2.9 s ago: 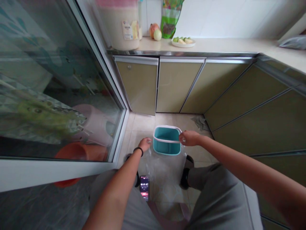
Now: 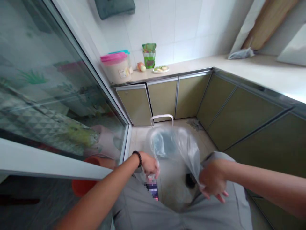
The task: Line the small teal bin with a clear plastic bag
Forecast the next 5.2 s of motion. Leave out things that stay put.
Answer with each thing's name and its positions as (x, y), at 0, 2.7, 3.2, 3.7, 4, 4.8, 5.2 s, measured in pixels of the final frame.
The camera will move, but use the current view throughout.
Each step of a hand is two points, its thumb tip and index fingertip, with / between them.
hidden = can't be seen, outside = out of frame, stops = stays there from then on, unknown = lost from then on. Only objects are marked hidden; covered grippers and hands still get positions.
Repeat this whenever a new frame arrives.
clear plastic bag: hidden (158, 125) (162, 130) (163, 135) (165, 136) (165, 140) (165, 142)

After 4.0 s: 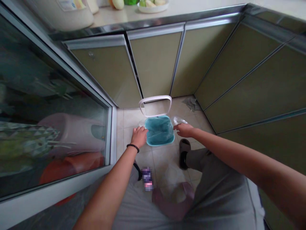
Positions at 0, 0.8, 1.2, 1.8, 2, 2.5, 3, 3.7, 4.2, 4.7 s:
white hinged bin rim: (155, 107) (155, 107) (155, 107) (155, 107) (155, 107) (155, 107) (155, 107) (155, 106) (160, 131) (159, 131)
left hand: (145, 134)/(148, 133) (143, 146)/(144, 149) (143, 146)/(145, 144) (144, 130)/(143, 127) (143, 128)/(143, 129) (142, 122)/(143, 123) (143, 121)/(144, 122) (132, 108)/(136, 108) (143, 124)/(142, 124) (150, 144)/(146, 127)
right hand: (178, 134)/(173, 130) (177, 144)/(176, 145) (178, 135)/(175, 134) (177, 126)/(177, 125) (176, 124)/(176, 126) (172, 117)/(172, 120) (170, 118)/(171, 119) (173, 105)/(172, 102) (178, 122)/(173, 118) (175, 136)/(170, 123)

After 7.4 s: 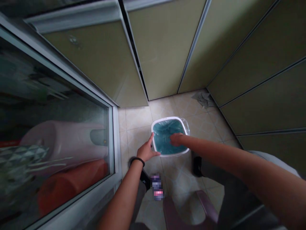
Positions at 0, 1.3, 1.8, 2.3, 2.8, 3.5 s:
left hand: (160, 154)/(152, 133) (167, 91)/(118, 34) (154, 142)/(146, 130) (156, 160)/(154, 158) (158, 166)/(157, 168) (160, 173)/(160, 154)

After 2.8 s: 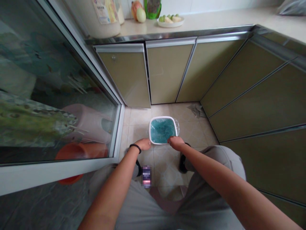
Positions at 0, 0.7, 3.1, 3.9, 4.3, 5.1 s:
clear plastic bag: (163, 130) (163, 130) (162, 130) (172, 138) hidden hidden
white hinged bin rim: (163, 130) (162, 123) (162, 107) stops
left hand: (150, 147)/(150, 149) (152, 153)/(154, 142) (147, 126)/(144, 129) (146, 111)/(148, 112) unknown
right hand: (171, 143)/(168, 144) (173, 126)/(170, 126) (177, 125)/(179, 126) (189, 112)/(188, 112) unknown

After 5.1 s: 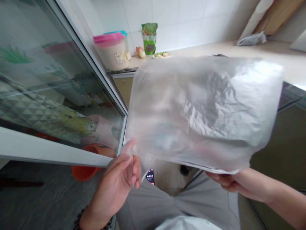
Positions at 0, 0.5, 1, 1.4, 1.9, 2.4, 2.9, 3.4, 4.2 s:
clear plastic bag: (201, 115) (169, 147) (162, 148) (163, 154) stops
white hinged bin rim: (160, 113) (160, 113) (160, 113) (160, 113) (160, 113) (160, 112) (161, 126) stops
left hand: (134, 158)/(136, 141) (130, 167)/(131, 154) (141, 144)/(140, 144) (152, 143)/(150, 144) (149, 142)/(147, 139) (149, 142)/(151, 137) (151, 144)/(152, 141) (153, 144)/(154, 143) (135, 98)/(142, 111)
right hand: (208, 164)/(215, 173) (197, 179)/(188, 185) (184, 144)/(181, 147) (180, 140)/(179, 139) (182, 136)/(183, 138) (171, 114)/(173, 109) (174, 127)/(173, 127) (174, 138)/(173, 139) (187, 91)/(182, 107)

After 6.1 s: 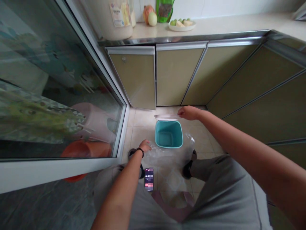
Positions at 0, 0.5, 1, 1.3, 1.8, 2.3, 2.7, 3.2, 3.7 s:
clear plastic bag: (171, 166) (171, 167) (171, 168) (171, 169) (189, 134) (190, 170) (208, 200) (188, 140) (184, 129)
white hinged bin rim: (167, 117) (171, 110) stops
right hand: (181, 116)/(179, 118) (181, 102)/(183, 101) (186, 138)/(189, 136) (186, 151)/(190, 151) (255, 66)/(239, 80) (231, 226)/(226, 221) (236, 149)/(218, 143) (221, 123)/(211, 114) (215, 129)/(214, 129)

